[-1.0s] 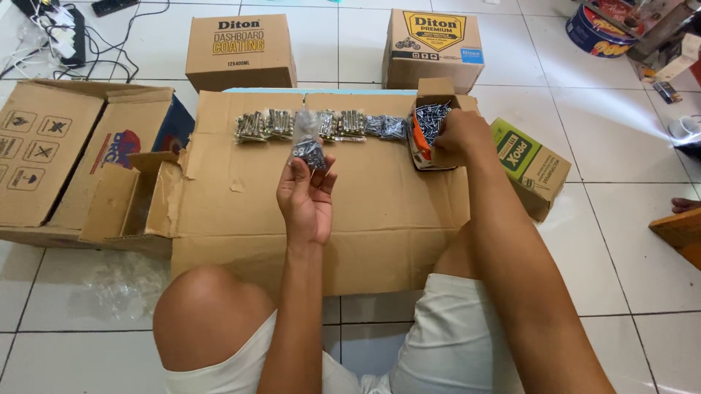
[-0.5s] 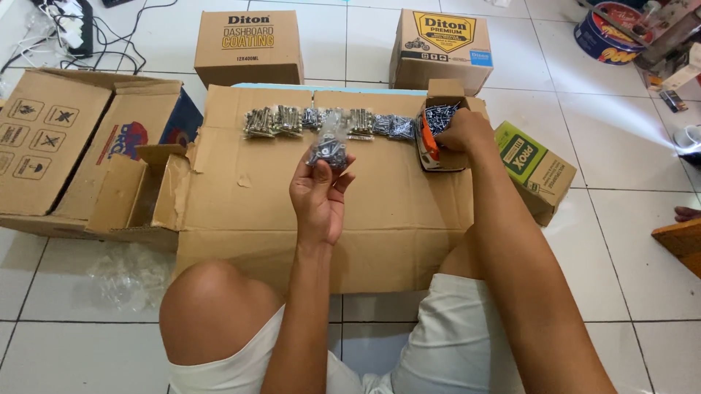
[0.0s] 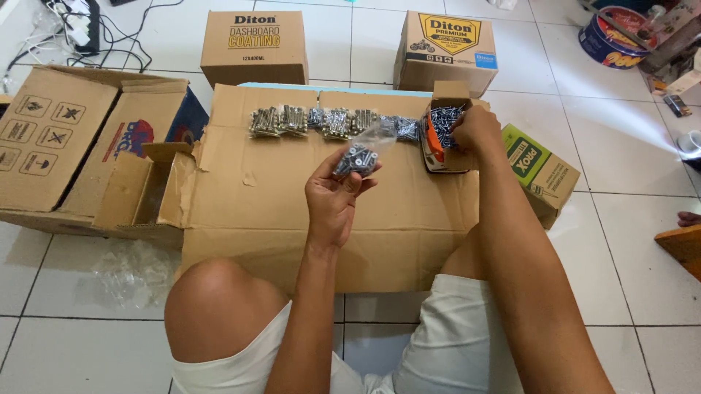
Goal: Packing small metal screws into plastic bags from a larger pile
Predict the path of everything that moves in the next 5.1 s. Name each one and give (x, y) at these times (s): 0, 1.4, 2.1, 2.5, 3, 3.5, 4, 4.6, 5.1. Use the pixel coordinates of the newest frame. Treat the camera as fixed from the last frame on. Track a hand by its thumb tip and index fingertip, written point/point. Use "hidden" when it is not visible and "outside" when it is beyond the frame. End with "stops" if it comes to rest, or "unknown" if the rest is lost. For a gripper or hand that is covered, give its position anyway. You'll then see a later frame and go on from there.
small clear plastic bag of screws: (361, 154) (431, 155) (425, 201) (436, 209) (432, 206) (429, 202) (430, 209) (423, 208) (425, 204)
left hand: (359, 174)/(350, 146) (416, 167)/(418, 161) (423, 215)/(416, 188) (430, 214)/(430, 192) (431, 219)/(426, 191) (428, 214)/(425, 190) (420, 210)/(428, 195) (412, 205)/(420, 186) (414, 203)/(419, 184)
right hand: (452, 130)/(454, 127) (495, 140)/(497, 129) (452, 210)/(451, 198) (470, 204)/(465, 194) (464, 205)/(458, 200) (453, 194)/(453, 190) (443, 209)/(435, 201) (441, 206)/(430, 203) (446, 198)/(439, 200)

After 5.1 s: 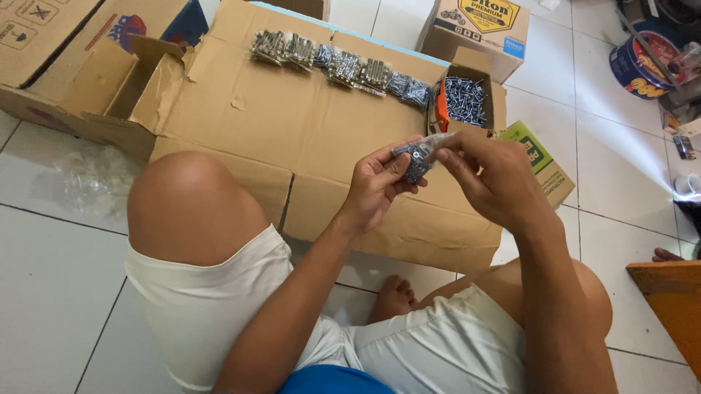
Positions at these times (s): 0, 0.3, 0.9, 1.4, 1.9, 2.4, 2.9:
small clear plastic bag of screws: (418, 156) (371, 112) (340, 96) (374, 111) (387, 117) (420, 137) (417, 145)
left hand: (407, 156)/(417, 140) (358, 119)/(361, 101) (329, 106)/(334, 90) (367, 128)/(361, 97) (378, 133)/(377, 106) (408, 148)/(413, 125) (407, 150)/(415, 130)
right hand: (443, 150)/(435, 151) (495, 98)/(490, 93) (464, 112)/(458, 104) (464, 112)/(461, 106) (460, 77)/(462, 76) (463, 124)/(468, 123) (444, 150)/(436, 149)

